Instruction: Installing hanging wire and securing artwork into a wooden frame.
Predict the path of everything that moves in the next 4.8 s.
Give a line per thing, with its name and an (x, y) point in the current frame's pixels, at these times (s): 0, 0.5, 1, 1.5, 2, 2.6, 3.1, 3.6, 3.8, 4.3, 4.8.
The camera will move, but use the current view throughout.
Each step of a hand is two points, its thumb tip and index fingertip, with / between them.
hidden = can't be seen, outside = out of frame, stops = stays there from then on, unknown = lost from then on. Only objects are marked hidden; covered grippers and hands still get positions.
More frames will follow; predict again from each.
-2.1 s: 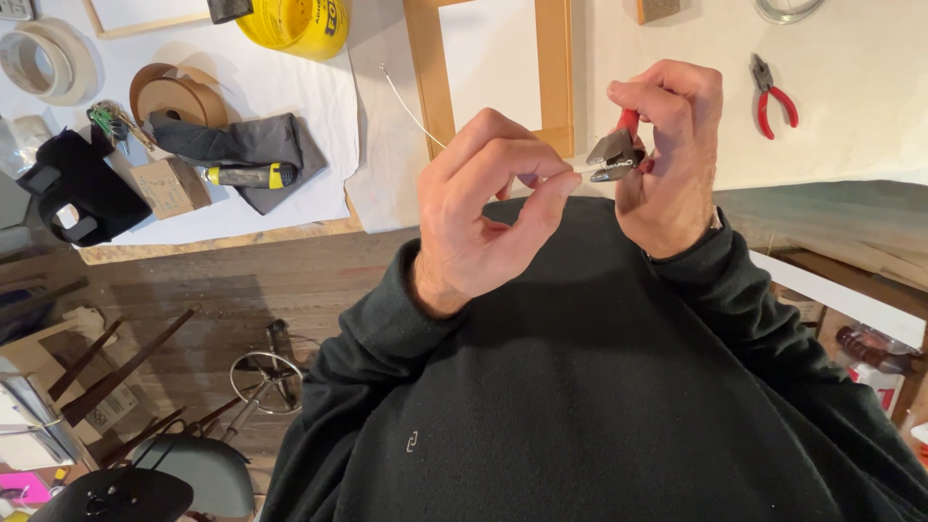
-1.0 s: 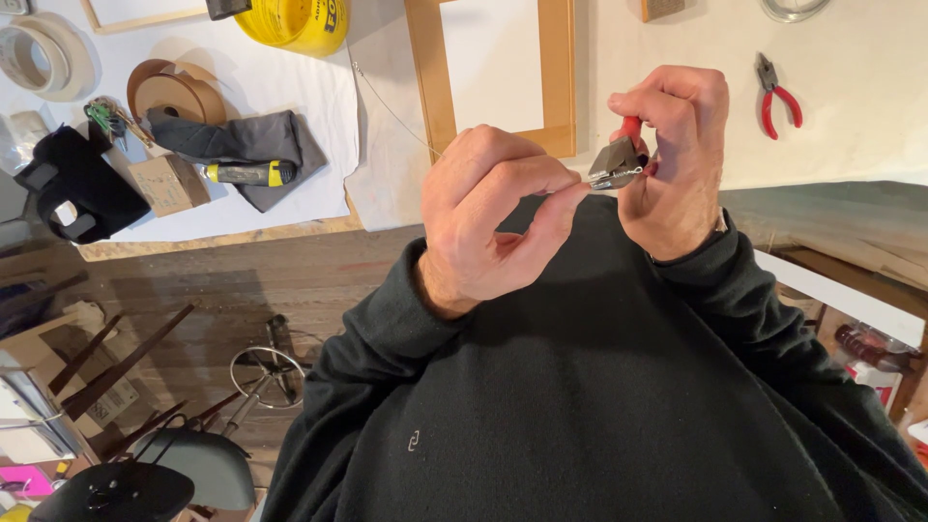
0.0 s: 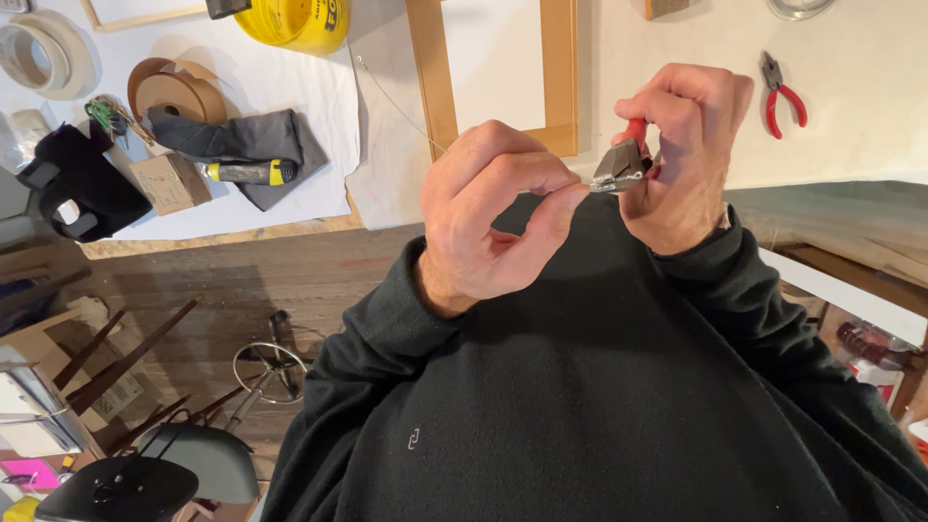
large red and black pliers: (629, 157) (636, 167) (661, 124) (670, 115) stops
thin hanging wire: (423, 136) (435, 141) (434, 156) (468, 170) (497, 164) (476, 85) (454, 81) (448, 79) (450, 76) (439, 78) (439, 80)
small cardboard box: (170, 183) (170, 183) (170, 183) (170, 183) (170, 183) (170, 183) (170, 183) (157, 169) (153, 162) (145, 154) (131, 166)
left hand: (579, 187)/(564, 180) (595, 186)/(580, 186) (571, 146)/(563, 148) (567, 164)/(563, 161) (446, 169)/(446, 166) (310, 150)/(307, 139) (156, 189)/(87, 189) (157, 185)/(107, 178) (158, 175)/(109, 174) (164, 174)/(126, 178) (142, 166)/(118, 184)
right hand: (625, 121)/(621, 101) (638, 162)/(630, 131) (639, 127)/(658, 88) (617, 167)/(629, 124) (598, 143)/(598, 145) (564, 90)/(562, 98) (554, 95)/(557, 80) (547, 83)/(546, 79) (543, 79)/(545, 77) (535, 78)/(536, 78) (537, 85)/(541, 83)

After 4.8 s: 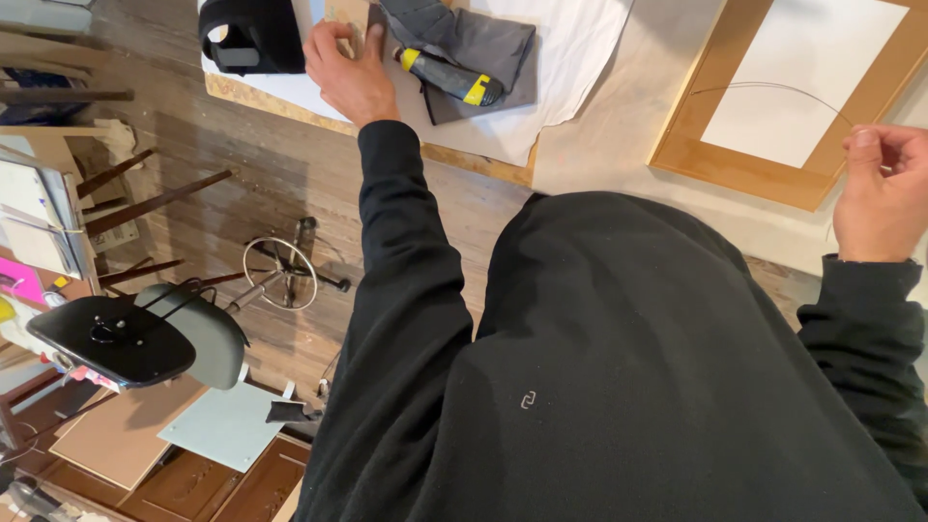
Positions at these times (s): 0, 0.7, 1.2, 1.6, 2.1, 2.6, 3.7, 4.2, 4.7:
small cardboard box: (348, 25) (639, 148) (638, 171) (654, 161) (647, 165) (624, 169) (337, 60) stops
left hand: (374, 32)/(351, 41) (647, 193)/(640, 156) (634, 85)/(641, 44) (643, 156)/(640, 152) (632, 155)/(630, 160) (609, 172)/(609, 173) (442, 83)/(444, 74) (533, 44)/(540, 37) (594, 127)/(602, 124)
right hand: (864, 135)/(870, 135) (633, 200)/(655, 101) (637, 234)/(668, 133) (631, 217)/(681, 121) (627, 226)/(670, 128) (616, 235)/(646, 132) (624, 213)/(619, 177) (640, 217)/(638, 186) (703, 116)/(714, 109)

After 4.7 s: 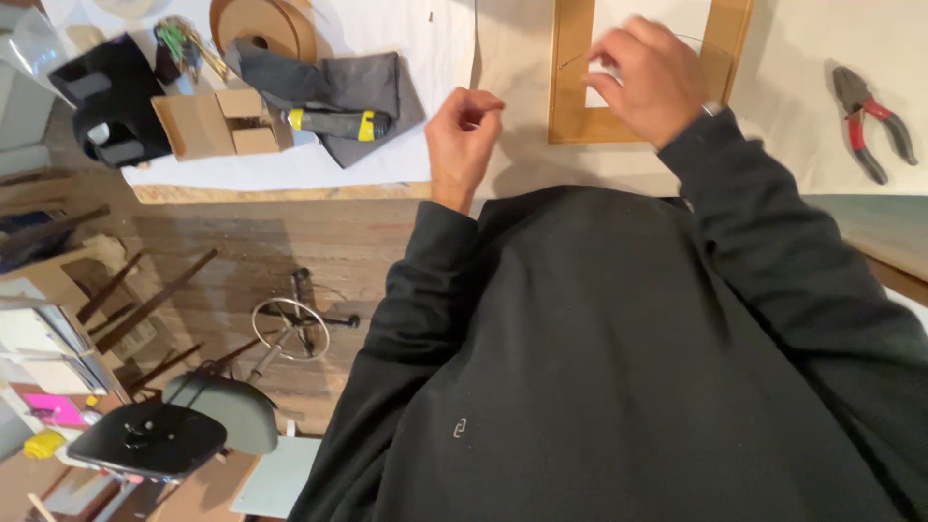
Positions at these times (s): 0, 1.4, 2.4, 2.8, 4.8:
thin hanging wire: (684, 38) (728, 129) (754, 149) (782, 143) hidden
small metal screw: hidden (689, 127) (725, 141) (752, 134) hidden
left hand: (491, 116)/(498, 110) (658, 138)/(668, 127) (713, 137)/(720, 131) (742, 133)/(745, 132) (687, 157)/(690, 156)
right hand: (594, 72)/(601, 63) (727, 122)/(726, 107) (748, 139)/(757, 138) (776, 130)/(787, 137) outside

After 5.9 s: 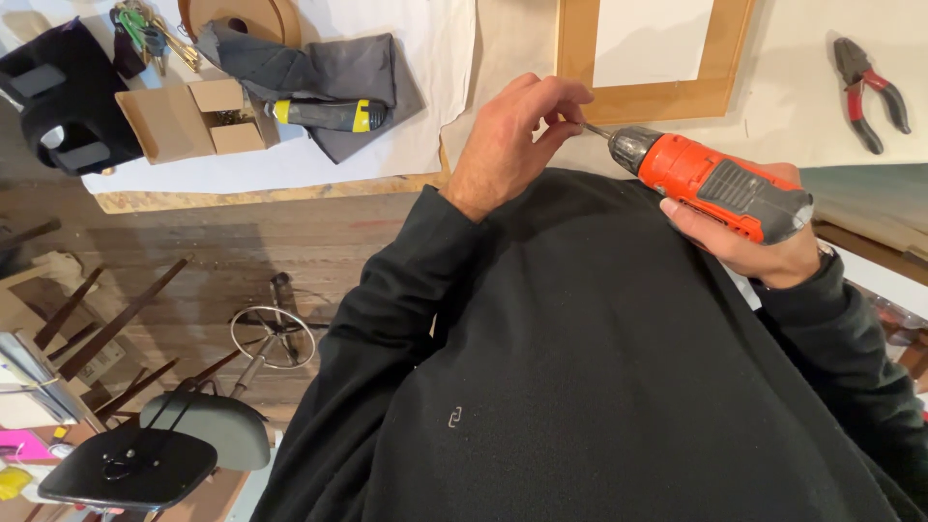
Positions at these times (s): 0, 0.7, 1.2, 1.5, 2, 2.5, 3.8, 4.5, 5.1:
thin hanging wire: (652, 73) (644, 66) (639, 61) (652, 70) (655, 74) (649, 71) (640, 106) (633, 112) (630, 117)
orange cordless drill: (713, 186) (689, 184) (636, 156) (610, 156) (603, 154) (602, 153) (591, 155) (589, 161) (585, 161)
small metal screw: (580, 123) (567, 127) (561, 75) (553, 100) (555, 99) (554, 95) hidden hidden hidden
left hand: (575, 130)/(585, 100) (563, 131)/(573, 110) (560, 76)/(568, 62) (542, 105)/(556, 64) (542, 111)/(548, 33) (542, 101)/(550, 91) (543, 110)/(547, 99) stops
right hand: (675, 210)/(682, 189) (661, 210)/(661, 182) (642, 160)/(635, 143) (624, 177)/(620, 140) (620, 164)/(621, 138) (619, 166)/(618, 138) (598, 170)/(604, 149) stops

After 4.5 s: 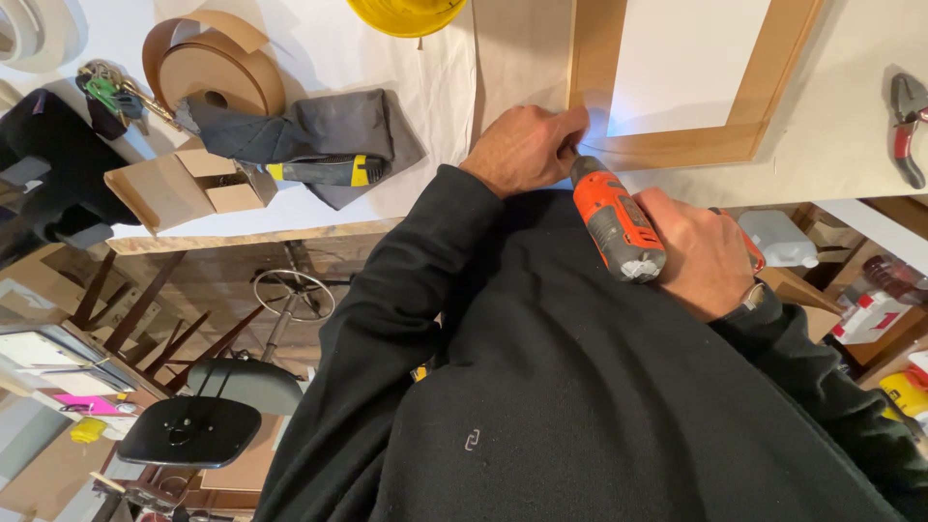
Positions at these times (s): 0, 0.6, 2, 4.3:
orange cordless drill: (616, 220) (610, 221) (601, 214) outside
left hand: (564, 149)/(570, 139) (562, 147)/(570, 138) (567, 154)/(571, 139) (484, 83)/(487, 86)
right hand: (631, 231)/(637, 217) (625, 233)/(634, 216) (624, 245)/(636, 212) outside

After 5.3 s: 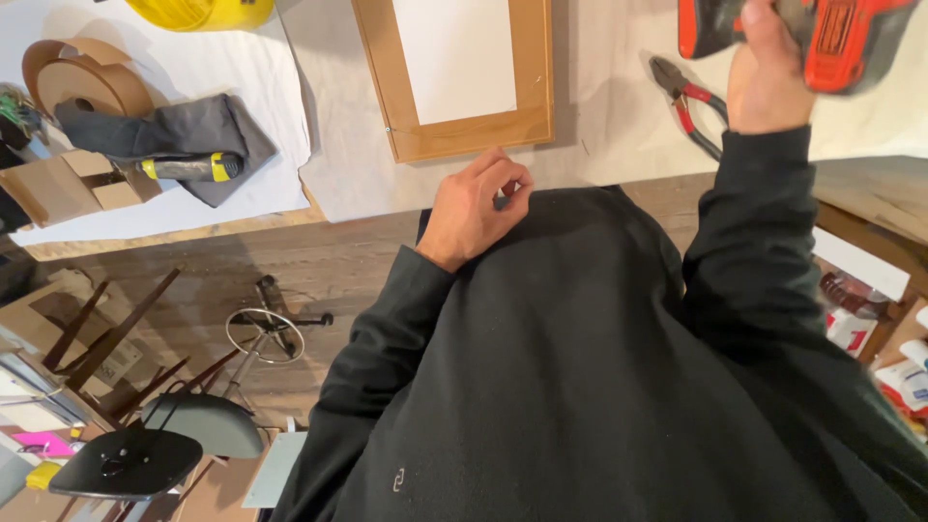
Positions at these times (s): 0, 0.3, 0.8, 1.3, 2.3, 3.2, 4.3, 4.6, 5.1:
thin hanging wire: (464, 132) (464, 132) (464, 132) (464, 132) (482, 118) (436, 132) (428, 132) (426, 131) (432, 124)
orange cordless drill: (834, 36) (828, 76) (785, 73) (748, 69) stops
small metal screw: hidden hidden hidden (553, 179) hidden (506, 122) (498, 118) stops
left hand: (518, 190)/(521, 185) (519, 188)/(523, 184) (521, 185)/(522, 183) (543, 179)/(546, 179) (494, 122)/(494, 120) (489, 130)/(489, 129) stops
right hand: (755, 15)/outside (742, 57)/(772, 37) unknown

